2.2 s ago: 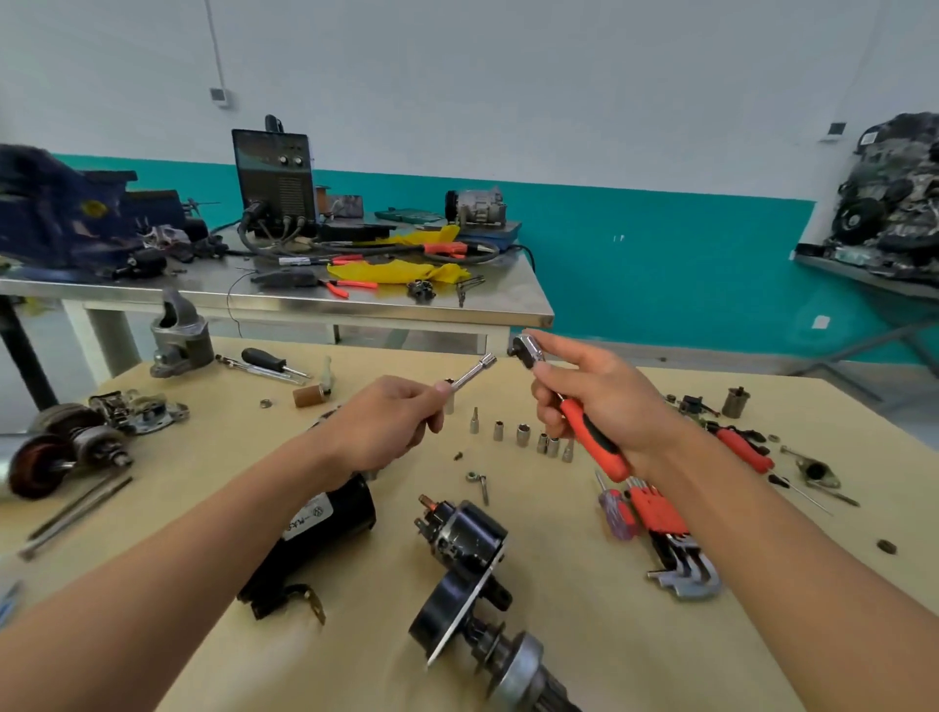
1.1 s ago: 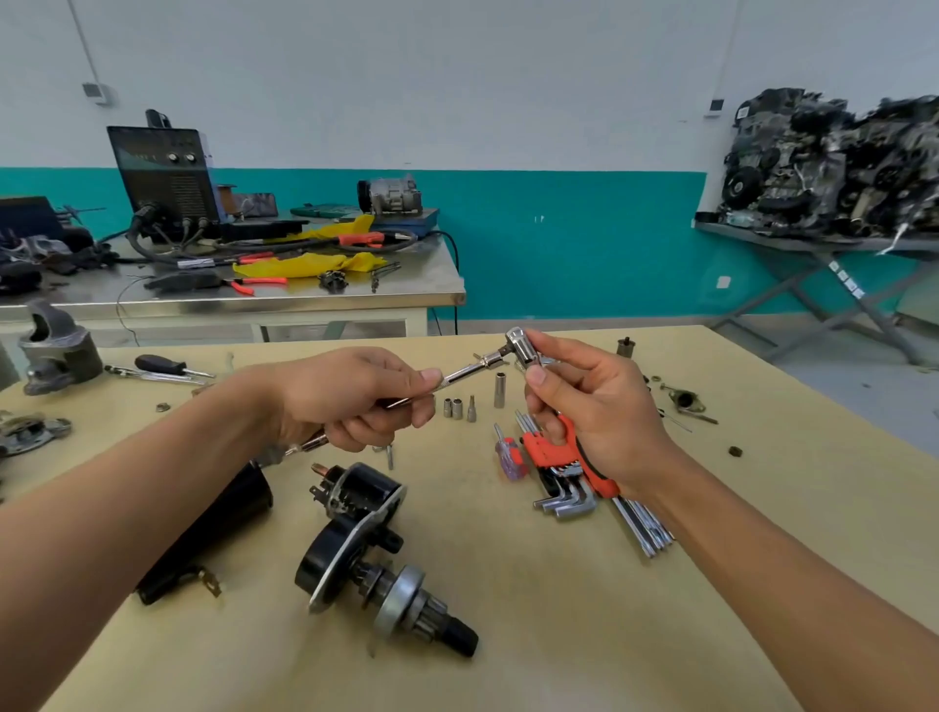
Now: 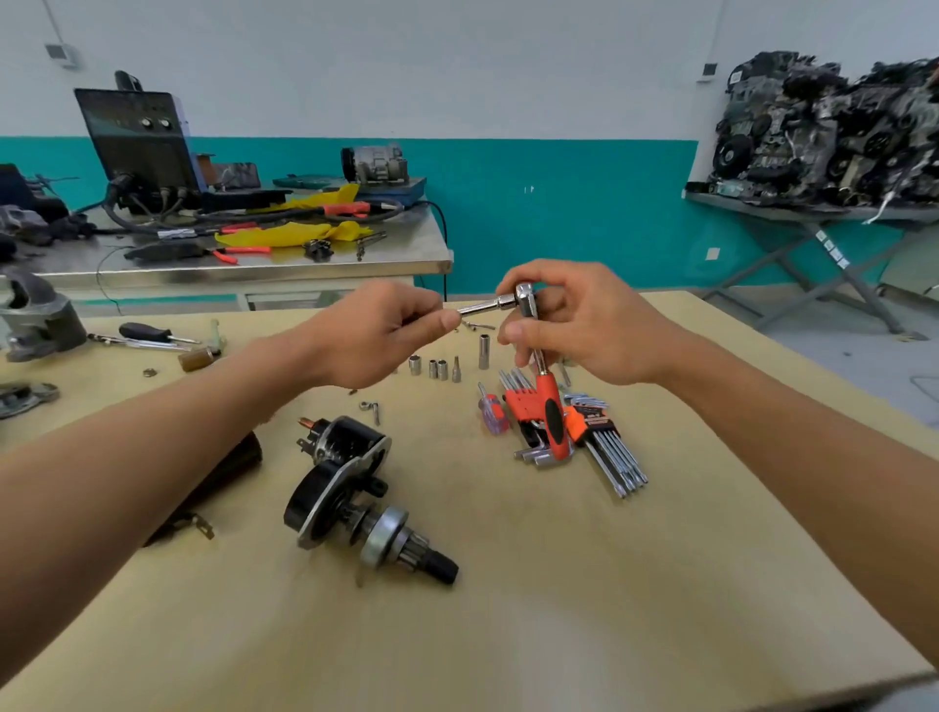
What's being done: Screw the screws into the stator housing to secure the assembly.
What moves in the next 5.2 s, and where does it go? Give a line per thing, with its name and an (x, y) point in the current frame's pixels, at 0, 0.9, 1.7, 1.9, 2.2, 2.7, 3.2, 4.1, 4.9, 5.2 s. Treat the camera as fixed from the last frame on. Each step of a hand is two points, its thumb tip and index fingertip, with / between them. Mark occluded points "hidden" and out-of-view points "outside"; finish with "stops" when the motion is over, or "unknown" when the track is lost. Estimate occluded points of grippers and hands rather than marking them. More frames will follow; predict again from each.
red-handled ratchet wrench: (546, 382) (542, 392) (541, 363) (547, 440) (555, 446) (562, 473) (617, 431) (595, 412) (552, 382) (594, 490)
chrome socket extension bar: (467, 311) (447, 323) (448, 373) (480, 361) (493, 379) (490, 419) (461, 471) (449, 461) (458, 460) (444, 453)
starter drive gear and solenoid assembly: (349, 504) (349, 504) (349, 504) (349, 504) (349, 504) (349, 504) (345, 504) (345, 507) (332, 524) (328, 523)
left hand: (461, 316)/(420, 345) (440, 323)/(393, 370) (454, 353)/(384, 389) (484, 346)/(439, 396) (477, 376)/(473, 398) (492, 398)/(482, 419) (379, 423)/(385, 452) (357, 422)/(368, 455) (397, 462)/(395, 477) (396, 455)/(377, 483)
right hand: (502, 332)/(493, 300) (520, 309)/(484, 294) (510, 378)/(484, 350) (516, 364)/(502, 343) (550, 391)/(516, 362) (520, 418)/(511, 425) (531, 472)/(536, 506) (515, 459)/(509, 483) (509, 440)/(502, 456) (511, 445)/(505, 445)

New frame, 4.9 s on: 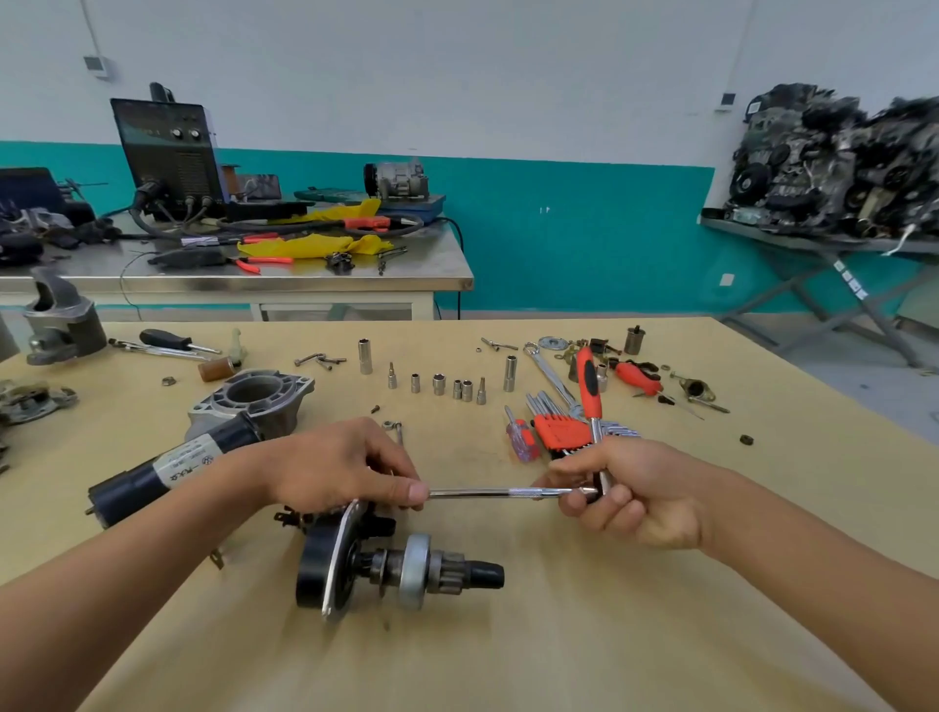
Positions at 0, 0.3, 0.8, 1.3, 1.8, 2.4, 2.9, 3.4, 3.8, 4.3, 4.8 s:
red-handled ratchet wrench: (593, 413) (637, 531) (633, 563) (632, 567) (631, 578) (593, 413) (602, 412) (631, 506) (619, 524) (619, 559) (618, 519)
chrome socket extension bar: (491, 492) (478, 484) (485, 486) (482, 493) (481, 493) (486, 493) (483, 498) (477, 487) (468, 476) (468, 476) (454, 463)
starter drive gear and solenoid assembly: (359, 558) (357, 558) (356, 563) (354, 566) (354, 566) (350, 566) (346, 564) (357, 539) (378, 538) (356, 541) (347, 544)
left hand: (429, 491)/(424, 507) (427, 485)/(408, 514) (430, 488)/(395, 517) (427, 487)/(401, 515) (426, 486)/(401, 515) (426, 496)/(418, 509) (423, 502)/(417, 509) (430, 463)/(379, 491) (387, 612)/(407, 444) (361, 608)/(389, 435) (361, 612)/(380, 435)
right hand: (546, 472)/(538, 489) (549, 478)/(539, 477) (549, 499)/(539, 480) (546, 511)/(537, 500) (549, 514)/(543, 502) (539, 452)/(540, 489) (549, 443)/(552, 521) (551, 476)/(559, 513) (541, 461)/(557, 499) (534, 483)/(534, 482) (522, 455)/(527, 466)

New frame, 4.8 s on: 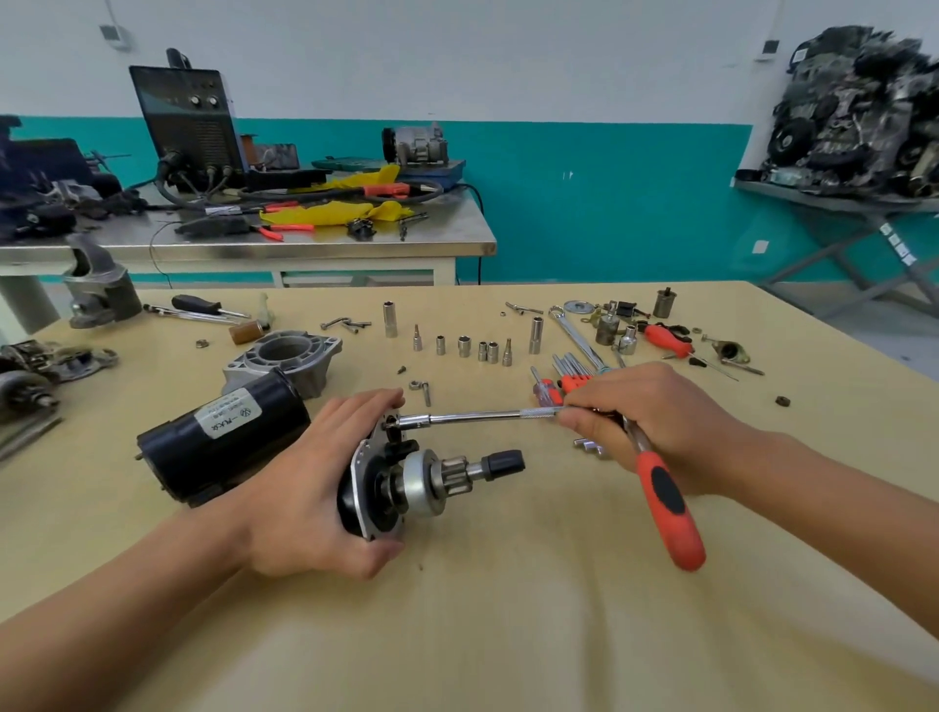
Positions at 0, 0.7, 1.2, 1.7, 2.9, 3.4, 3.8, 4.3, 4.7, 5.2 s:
red-handled ratchet wrench: (651, 470) (649, 365) (719, 346) (749, 359) (715, 412) (716, 414) (709, 415) (710, 414) (686, 382) (674, 381)
chrome socket extension bar: (484, 415) (500, 404) (559, 381) (571, 394) (526, 447) (527, 454) stops
starter drive gear and solenoid assembly: (384, 484) (403, 471) (435, 476) (419, 447) (427, 428) (426, 429) (427, 430) (427, 430) (428, 429) (433, 417)
left hand: (397, 552)/(410, 388) (403, 538)/(424, 385) (421, 457)/(408, 452) (410, 451)/(427, 368) (425, 481)/(404, 462) (423, 483)/(404, 455) (425, 480)/(406, 455) (425, 481)/(405, 457) (422, 485)/(407, 455) (451, 467)/(453, 456)
right hand: (553, 406)/(557, 419) (569, 365)/(587, 406) (639, 352)/(695, 400) (642, 379)/(669, 431) (605, 421)/(627, 475) (610, 428)/(606, 470) (607, 433)/(606, 475) (606, 432)/(610, 477) (596, 432)/(607, 476) (588, 429)/(603, 475)

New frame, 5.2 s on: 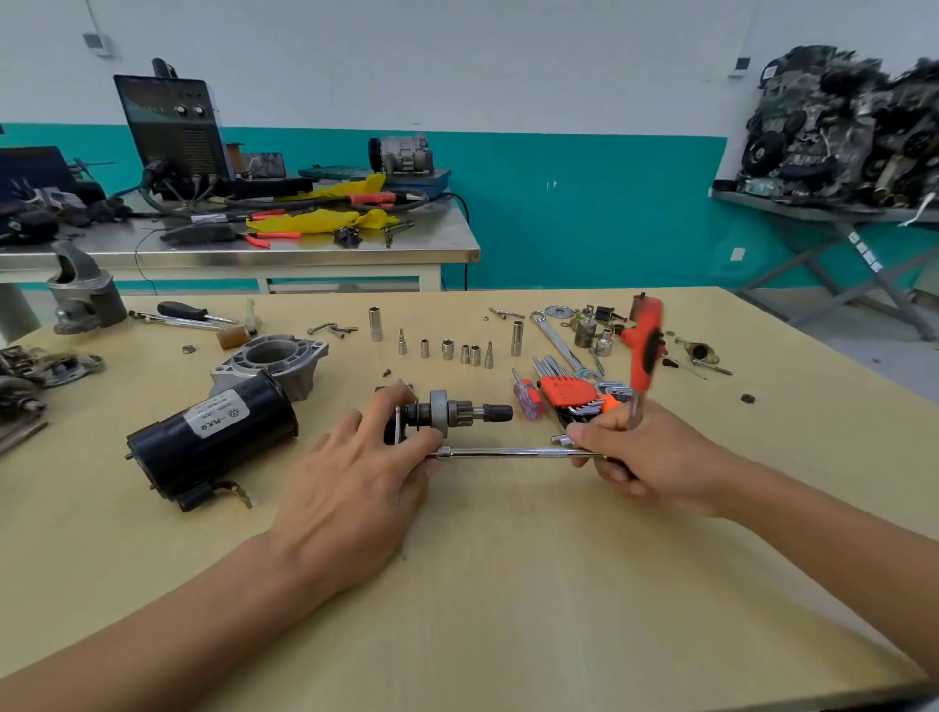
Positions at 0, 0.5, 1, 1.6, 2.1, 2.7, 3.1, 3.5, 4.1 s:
red-handled ratchet wrench: (641, 379) (641, 379) (657, 534) (619, 392) (651, 407) (652, 410) (649, 399) (638, 380) (630, 369)
chrome socket extension bar: (511, 452) (516, 453) (504, 443) (508, 451) (507, 449) (505, 443) (506, 440) (505, 443) (496, 432)
left hand: (432, 462)/(435, 452) (430, 456)/(431, 451) (435, 450)/(433, 445) (433, 453)/(434, 439) (435, 452)/(429, 447) (434, 451)/(434, 435) (436, 449)/(432, 434) (434, 448)/(433, 435) (432, 442)/(426, 409)
right hand: (562, 425)/(577, 469) (575, 403)/(583, 464) (573, 438)/(590, 459) (573, 408)/(566, 472) (576, 410)/(593, 454) (575, 398)/(582, 458) (576, 386)/(587, 444) (571, 394)/(580, 455) (558, 388)/(550, 435)

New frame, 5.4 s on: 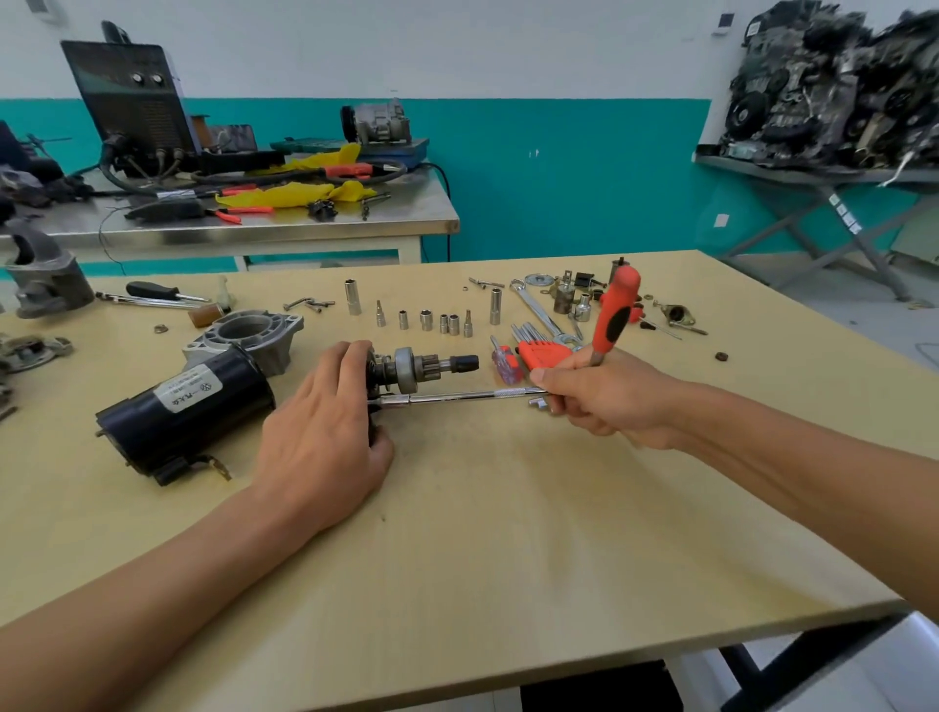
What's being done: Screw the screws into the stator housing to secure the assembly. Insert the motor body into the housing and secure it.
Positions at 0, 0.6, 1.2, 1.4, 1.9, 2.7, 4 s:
red-handled ratchet wrench: (605, 335) (639, 374) (610, 392) (568, 399) (472, 447) (492, 396) (492, 396)
chrome socket extension bar: (467, 395) (544, 348) (583, 315) (557, 333) (486, 364) (503, 376) (503, 376)
starter drive gear and solenoid assembly: (384, 374) (365, 375) (360, 406) (362, 405) (354, 398) (302, 219) (217, 198)
left hand: (385, 431)/(369, 344) (382, 410)/(332, 312) (338, 386)/(357, 364) (342, 349)/(364, 376) (367, 425)/(350, 379) (289, 240)/(287, 228) (225, 210)/(202, 175)
right hand: (526, 373)/(558, 414) (594, 330)/(587, 359) (625, 343)/(614, 306) (594, 381)/(587, 353) (533, 414)/(525, 376) (297, 190)/(298, 197) (151, 359)/(208, 362)

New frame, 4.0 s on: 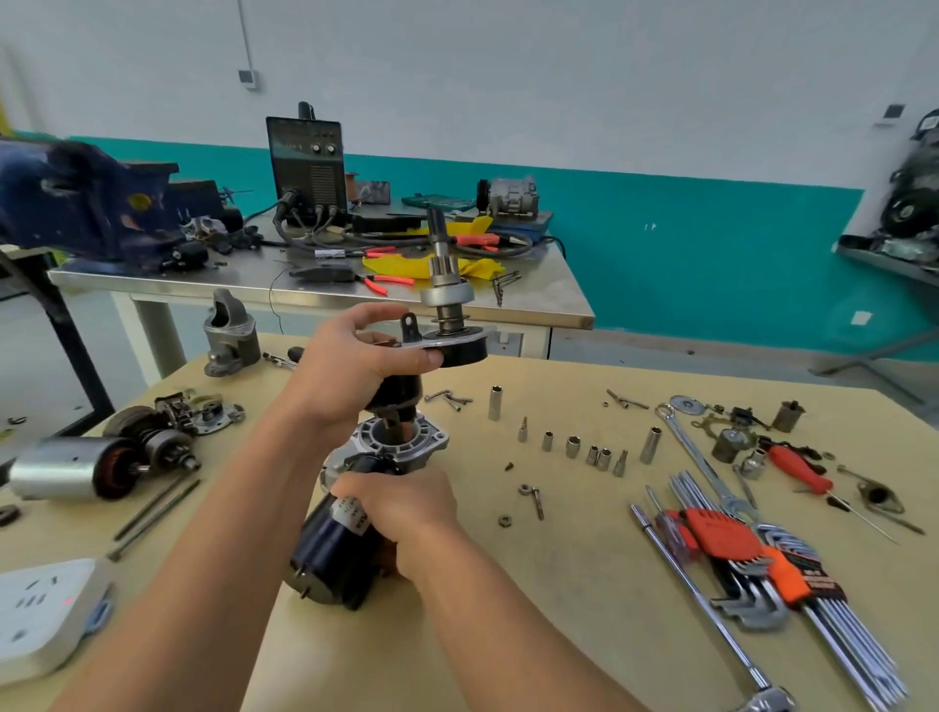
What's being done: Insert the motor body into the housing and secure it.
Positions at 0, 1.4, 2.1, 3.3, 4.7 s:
starter drive gear and solenoid assembly: (430, 342) (576, 418) (599, 439) (607, 460) (588, 454)
black cylindrical motor body: (346, 536) (640, 523) (651, 523) (615, 530) (612, 519)
left hand: (443, 365)/(414, 311) (582, 424)/(577, 404) (618, 449)/(599, 423) (632, 493)/(601, 432) (603, 480)/(583, 426)
right hand: (333, 480)/(371, 475) (612, 503)/(597, 463) (580, 524)/(644, 466) (564, 529)/(587, 448) (571, 530)/(575, 453)

